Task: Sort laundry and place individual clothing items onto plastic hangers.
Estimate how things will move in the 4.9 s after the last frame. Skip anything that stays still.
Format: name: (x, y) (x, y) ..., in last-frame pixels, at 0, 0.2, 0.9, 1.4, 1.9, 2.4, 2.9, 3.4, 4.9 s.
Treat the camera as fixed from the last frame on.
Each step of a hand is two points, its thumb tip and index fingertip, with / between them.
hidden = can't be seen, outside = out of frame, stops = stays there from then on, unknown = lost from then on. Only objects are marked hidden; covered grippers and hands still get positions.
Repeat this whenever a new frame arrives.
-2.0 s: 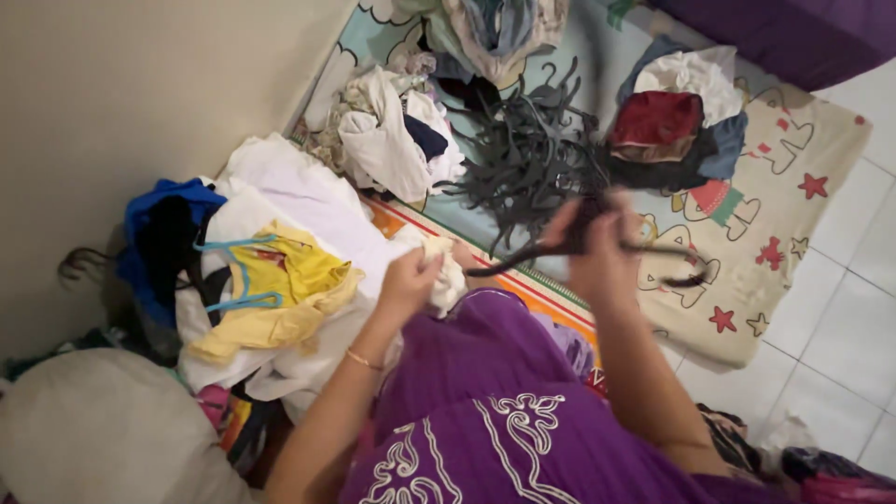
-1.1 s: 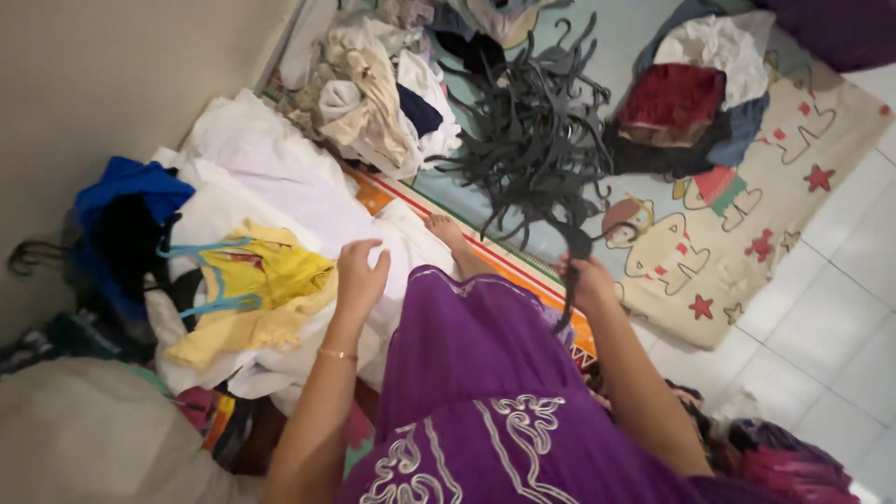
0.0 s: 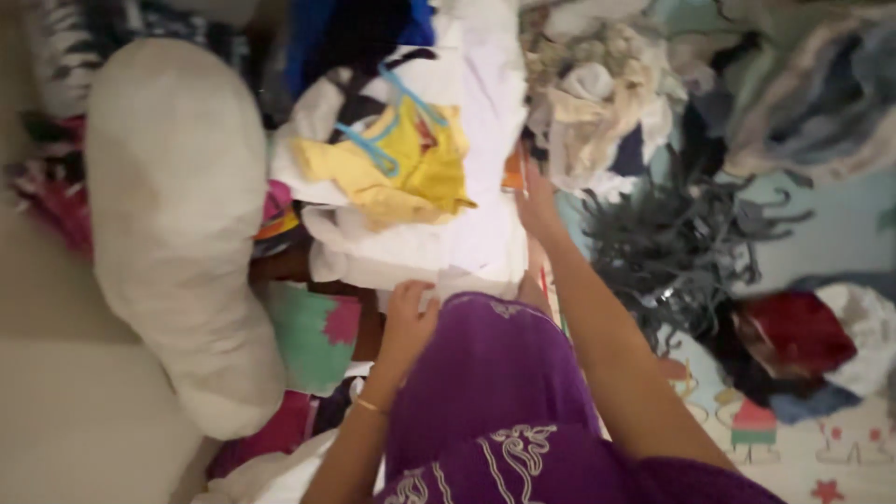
yellow tank top with blue straps: (424, 157) (424, 157) (444, 144) (436, 172) (453, 269) (547, 271) (611, 307) (680, 193) (638, 114)
black plastic hanger: (361, 104) (361, 104) (382, 58) (385, 119) (451, 252) (647, 360) (840, 450) (786, 439) hidden
left hand: (435, 300)/(430, 287) (406, 315)/(401, 306) (375, 321)/(370, 311) (367, 305)/(358, 289) (361, 271)/(337, 257) (510, 295)/(529, 299) (645, 367)/(656, 353) outside (430, 289)/(419, 274)
right hand: (516, 190)/(527, 167) (427, 120)/(430, 91) (391, 46)/(386, 36) (399, 118)/(379, 96) (479, 279)/(485, 286) (683, 424)/(685, 395) (833, 461)/(834, 448) (780, 439)/(782, 426) (515, 192)/(514, 188)

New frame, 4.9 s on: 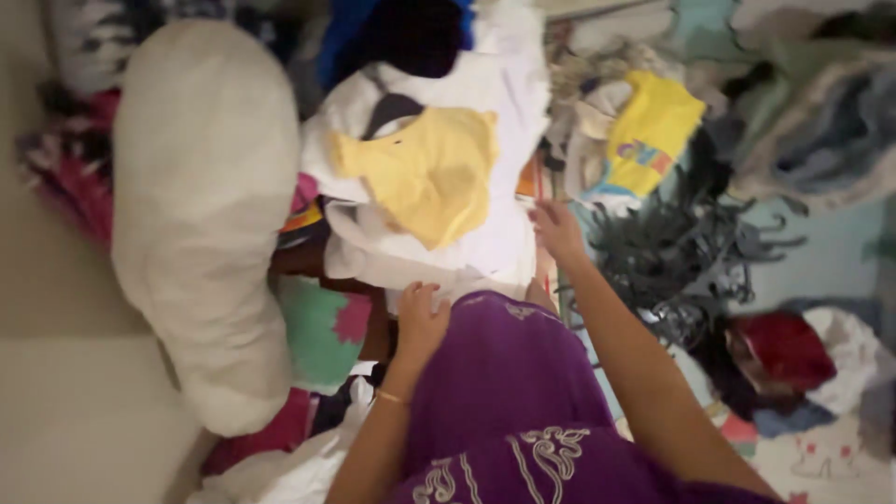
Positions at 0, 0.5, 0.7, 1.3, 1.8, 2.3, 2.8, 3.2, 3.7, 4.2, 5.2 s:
pale yellow baby shirt: (424, 171) (424, 171) (424, 171) (410, 155) (511, 265) (636, 317) (631, 357) (642, 313) (705, 166) (629, 160) (629, 160)
black plastic hanger: (393, 109) (393, 109) (390, 100) (351, 73) (516, 301) (675, 414) outside outside (811, 497) (724, 456) hidden
left hand: (446, 302)/(436, 287) (361, 331)/(349, 319) (365, 331)/(353, 320) (370, 315)/(347, 297) (427, 252)/(434, 240) (573, 281)/(568, 280) (669, 347)/(670, 343) (713, 335)/(723, 334) (886, 237)/outside (607, 239)/(613, 215) (521, 293)/(518, 278)
right hand: (535, 210)/(533, 205) (395, 103)/(399, 57) (405, 108)/(396, 76) (366, 87)/(361, 61) (528, 333)/(509, 292) (699, 455)/(688, 424) outside outside outside/(832, 494) (734, 459)/(726, 440) (625, 282)/(625, 275)

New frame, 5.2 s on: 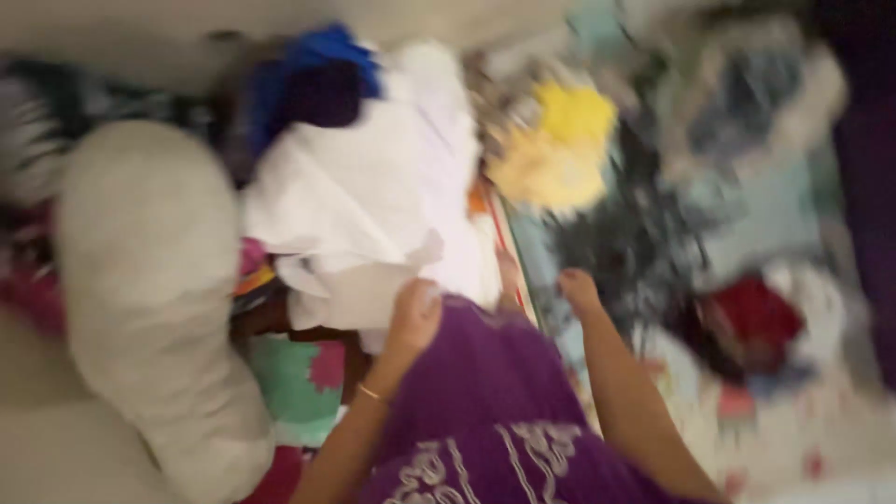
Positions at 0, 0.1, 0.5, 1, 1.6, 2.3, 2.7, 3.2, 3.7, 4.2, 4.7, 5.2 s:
black garment: (319, 94) (319, 94) (319, 94) (319, 94) (289, 19) (454, 142) (487, 217) (503, 247) (587, 184) (664, 259) (567, 208) (589, 327)
black plastic hanger: hidden hidden hidden hidden outside (573, 190) (588, 269) (602, 339) (606, 319) outside (750, 388) outside
blue garment: (311, 59) (311, 59) (311, 59) (311, 59) (281, 1) (459, 276) (503, 370) (537, 356) (553, 345) (463, 339) (558, 305) (629, 362)
black plastic hanger: hidden hidden hidden hidden hidden hidden hidden hidden hidden (437, 369) (537, 322) (634, 444)
left hand: (436, 299)/(430, 285) (428, 300)/(421, 286) (397, 295)/(387, 280) (384, 247)/(361, 232) (338, 237)/(315, 217) (389, 331)/(304, 299) (474, 409)/(456, 355) (516, 375)/(518, 358) (511, 352)/(509, 336) (422, 291)/(434, 282) (577, 235)/(569, 229) (728, 349)/(711, 333)
right hand: (559, 274)/(560, 268) (531, 239)/(531, 232) (346, 96)/(338, 62) (295, 37)/outside outside (534, 277)/(529, 234) (545, 370)/(560, 321) (591, 382)/(576, 319) (617, 366)/(619, 315) outside/(883, 399) (737, 403)/(730, 368) outside

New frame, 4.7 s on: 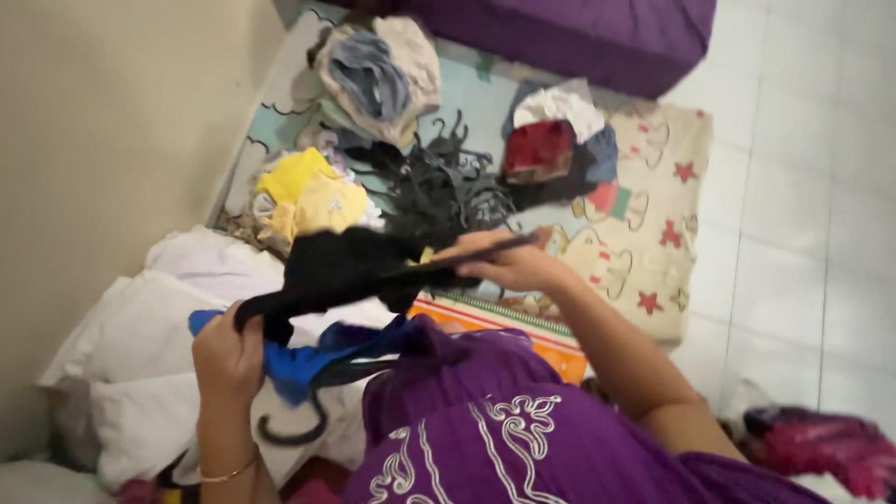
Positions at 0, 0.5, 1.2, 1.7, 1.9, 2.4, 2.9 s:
black garment: (343, 273) (478, 305) (577, 64) (556, 143) stops
black plastic hanger: (469, 256) (792, 287) (833, 371) (533, 232) (473, 224) hidden hidden
blue garment: (315, 357) (454, 312) (626, 118) (411, 142) (332, 193) (316, 307) (374, 288)
black plastic hanger: (322, 381) (512, 353) (671, 97) (440, 73) (360, 127) (350, 243) (645, 265)
left hand: (261, 313)/(266, 311) (472, 241)/(466, 241) (618, 36)/(591, 29) (404, 115)/(394, 95) (327, 170)/(322, 163) (301, 281)/(299, 268) (365, 261)/(369, 268)
right hand: (464, 274)/(442, 262) (765, 300)/(738, 305) (827, 381)/(792, 372) (536, 234)/(530, 234) (499, 217)/(505, 225) (380, 250)/(371, 231) (632, 288)/(622, 293)

